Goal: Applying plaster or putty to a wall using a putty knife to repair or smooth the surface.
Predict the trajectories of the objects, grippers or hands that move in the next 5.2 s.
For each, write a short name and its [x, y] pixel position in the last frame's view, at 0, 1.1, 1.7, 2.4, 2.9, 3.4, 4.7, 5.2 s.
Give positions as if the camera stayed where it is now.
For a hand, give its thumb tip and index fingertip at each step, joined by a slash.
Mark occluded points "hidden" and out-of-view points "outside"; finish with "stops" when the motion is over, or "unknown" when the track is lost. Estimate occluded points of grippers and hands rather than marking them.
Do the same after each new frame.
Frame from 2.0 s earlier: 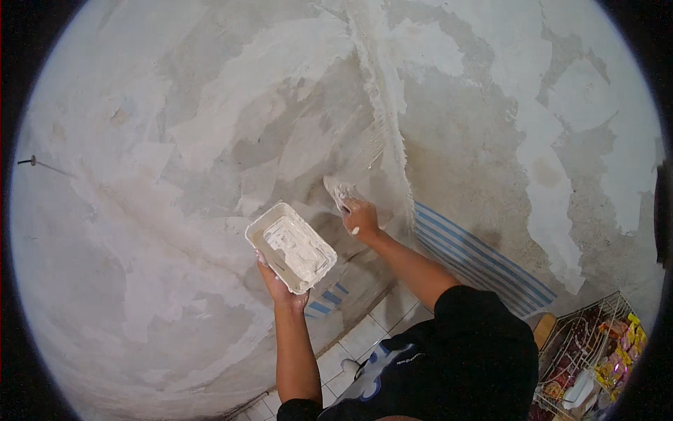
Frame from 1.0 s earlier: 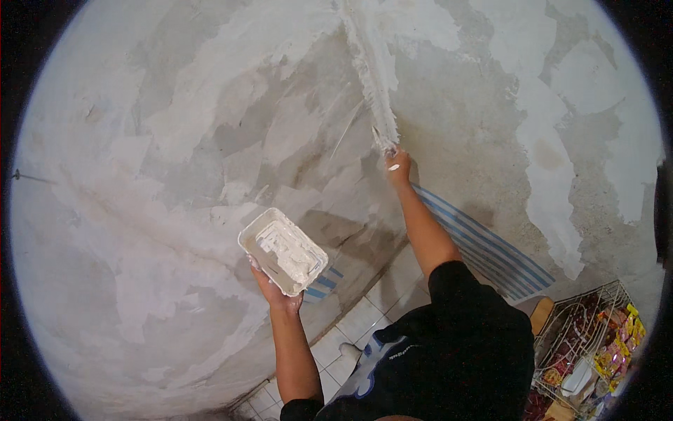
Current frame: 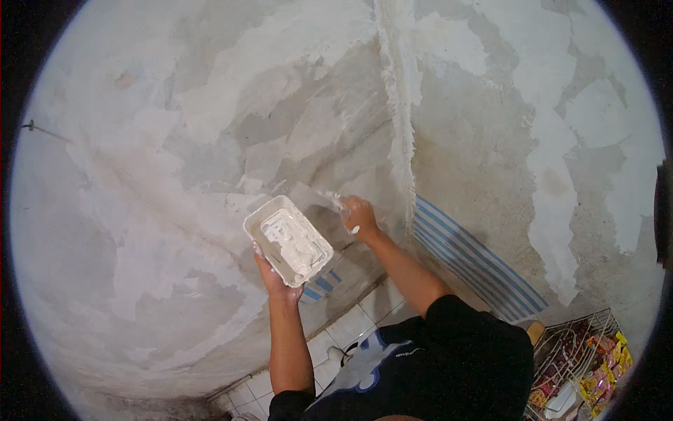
white rectangular plastic tub of putty: [288, 241] [292, 241] [280, 244] [268, 242] [270, 240] [268, 245] [265, 245] [260, 250]
putty knife with red handle: [334, 201] [402, 77] [320, 158] [303, 135] [334, 120] [389, 96] [296, 169] [349, 101]
left hand: [254, 247]/[277, 227] [258, 251]/[280, 226] [247, 258]/[263, 232] [236, 258]/[251, 230] [236, 260]/[251, 231] [235, 263]/[249, 235] [235, 265]/[246, 238] [232, 270]/[241, 246]
right hand: [344, 207]/[344, 197] [398, 89]/[405, 89] [324, 171]/[324, 166] [316, 147]/[319, 138] [345, 136]/[343, 131] [383, 108]/[389, 107] [301, 183]/[300, 177] [348, 113]/[350, 107]

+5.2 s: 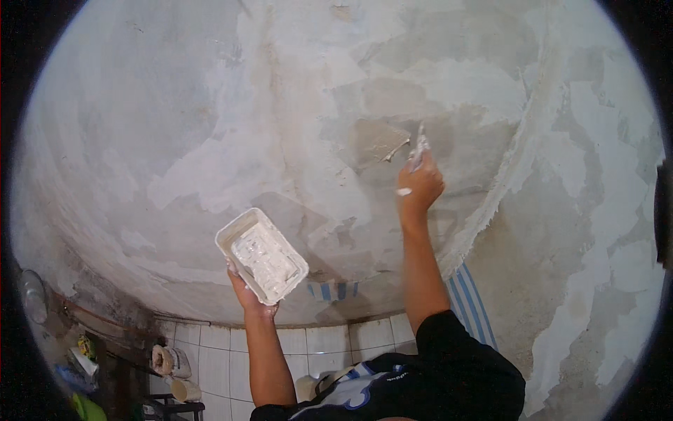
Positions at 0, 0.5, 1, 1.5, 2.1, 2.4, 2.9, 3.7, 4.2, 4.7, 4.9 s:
white rectangular plastic tub of putty: [262, 256] [263, 254] [264, 248] [265, 248] [266, 245] stops
putty knife with red handle: [421, 147] [411, 147] [418, 162] [368, 179] [378, 146] [329, 187] [403, 132] [325, 174] [412, 91] [474, 98] [388, 159]
left hand: [225, 262]/[247, 242] [227, 258]/[250, 238] [227, 249]/[254, 229] [228, 245]/[257, 226] stops
right hand: [414, 160]/[419, 154] [392, 163]/[396, 159] [406, 169]/[412, 164] [366, 193]/[369, 188] [367, 167]/[370, 162] [341, 205]/[336, 202] [396, 143]/[403, 138] [350, 184]/[346, 171] [406, 109]/[416, 94] [462, 112]/[469, 102] [397, 178]/[400, 165]

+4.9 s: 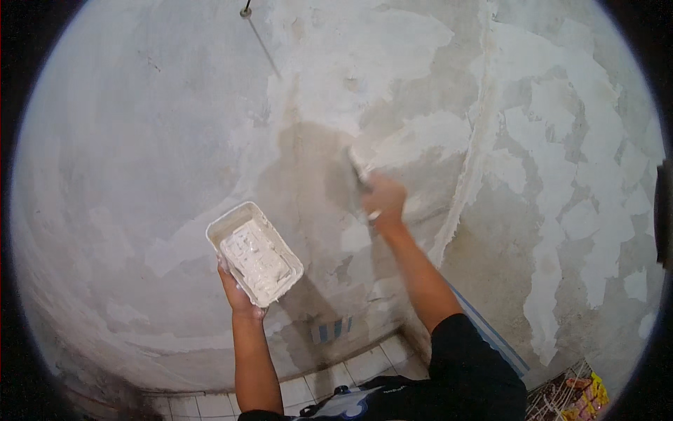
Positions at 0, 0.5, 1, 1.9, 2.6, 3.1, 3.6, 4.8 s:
putty knife with red handle: [361, 172] [363, 93] [393, 93] [354, 88] [326, 162] [371, 111] [408, 97] [440, 109]
left hand: [218, 256]/[243, 236] [219, 256]/[246, 234] [219, 256]/[246, 233] [218, 257]/[244, 235] [219, 256]/[245, 234] [220, 255]/[247, 231] [219, 259]/[243, 234] [224, 249]/[260, 224]
right hand: [370, 187]/[371, 176] [362, 120]/[362, 115] [390, 108]/[391, 104] [367, 110]/[363, 95] [343, 181]/[337, 168] [370, 134]/[371, 129] [400, 106]/[408, 97] [436, 114]/[444, 109]

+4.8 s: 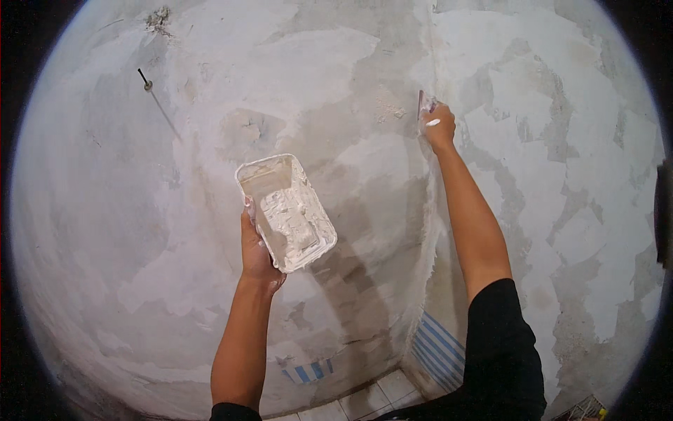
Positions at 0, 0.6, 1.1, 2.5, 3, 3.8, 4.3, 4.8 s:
white rectangular plastic tub of putty: [285, 213] [282, 209] [263, 217] [279, 212] [272, 209] [263, 210] [260, 192] [251, 186]
putty knife with red handle: [426, 107] [333, 179] [348, 161] [434, 123] [410, 149] [395, 84] [399, 124] [343, 170]
left hand: [247, 201]/[281, 189] [237, 208]/[268, 182] [221, 212]/[243, 193] [236, 194]/[275, 179] [231, 189]/[277, 183] [223, 192]/[265, 186] [218, 171]/[263, 167] [209, 166]/[254, 162]
right hand: [423, 110]/[428, 108] [344, 192]/[339, 187] [355, 180]/[352, 177] [433, 134]/[435, 134] [405, 153]/[412, 146] [393, 99]/[396, 97] [394, 134]/[401, 133] [360, 178]/[355, 166]

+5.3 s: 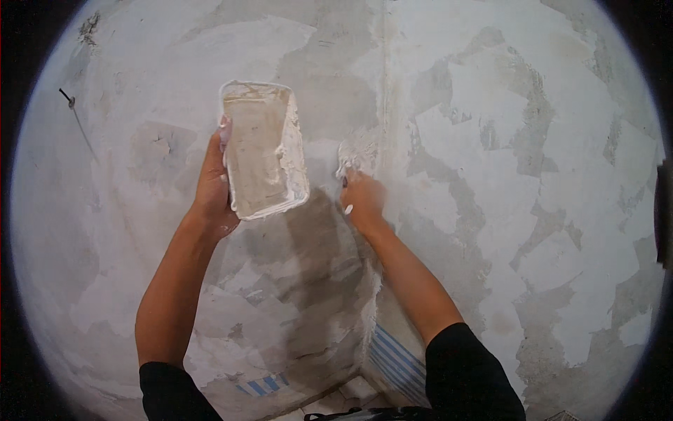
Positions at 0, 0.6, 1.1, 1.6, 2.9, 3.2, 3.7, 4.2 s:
white rectangular plastic tub of putty: [264, 149] [266, 160] [272, 156] [233, 126] [290, 179] [284, 199] [280, 211] [287, 259]
putty knife with red handle: [352, 161] [381, 142] [356, 75] [363, 85] [331, 163] [331, 155] [292, 202] [282, 253]
left hand: [219, 121]/[263, 123] [232, 129]/[265, 139] [237, 131]/[278, 128] [185, 108]/[229, 91] [276, 165]/[284, 172] [261, 184]/[278, 193] [252, 200]/[279, 204] [264, 250]/[284, 254]
right hand: [356, 181]/[357, 172] [381, 149]/[388, 150] [358, 97]/[358, 89] [368, 105]/[370, 94] [331, 162]/[336, 167] [337, 148]/[339, 150] [297, 201]/[303, 197] [283, 252]/[290, 254]

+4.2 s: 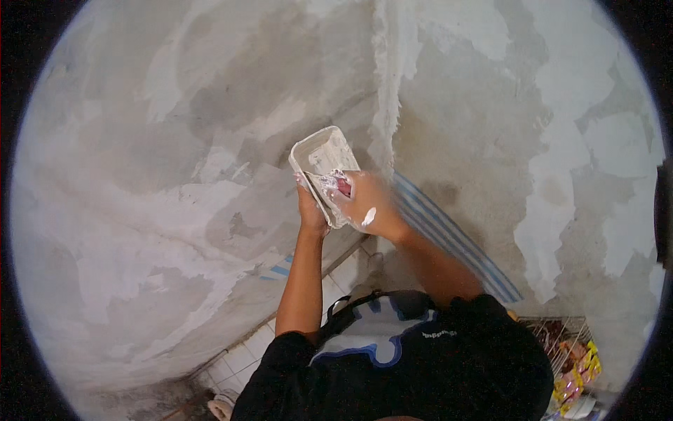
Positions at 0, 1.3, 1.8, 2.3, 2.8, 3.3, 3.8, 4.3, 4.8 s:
white rectangular plastic tub of putty: [327, 174] [341, 208] [363, 206] [379, 203] [380, 206] [372, 213] [374, 225] [367, 230] [373, 240]
putty knife with red handle: [329, 189] [376, 206] [390, 216] [403, 220] [407, 225] [401, 214] [404, 212] [390, 196] [386, 192]
left hand: [295, 176]/[318, 162] [316, 203]/[338, 198] [337, 194]/[363, 193] [354, 186]/[381, 188] [356, 192]/[383, 192] [358, 207]/[371, 209] [359, 224]/[367, 225] [357, 231]/[365, 227] [362, 242]/[371, 242]
right hand: [331, 191]/[337, 183] [392, 209]/[389, 203] [396, 245]/[406, 217] [413, 246]/[413, 228] [418, 233]/[419, 229] [402, 220]/[403, 214] [406, 219]/[409, 215] [393, 205]/[394, 200] [392, 202]/[391, 195]

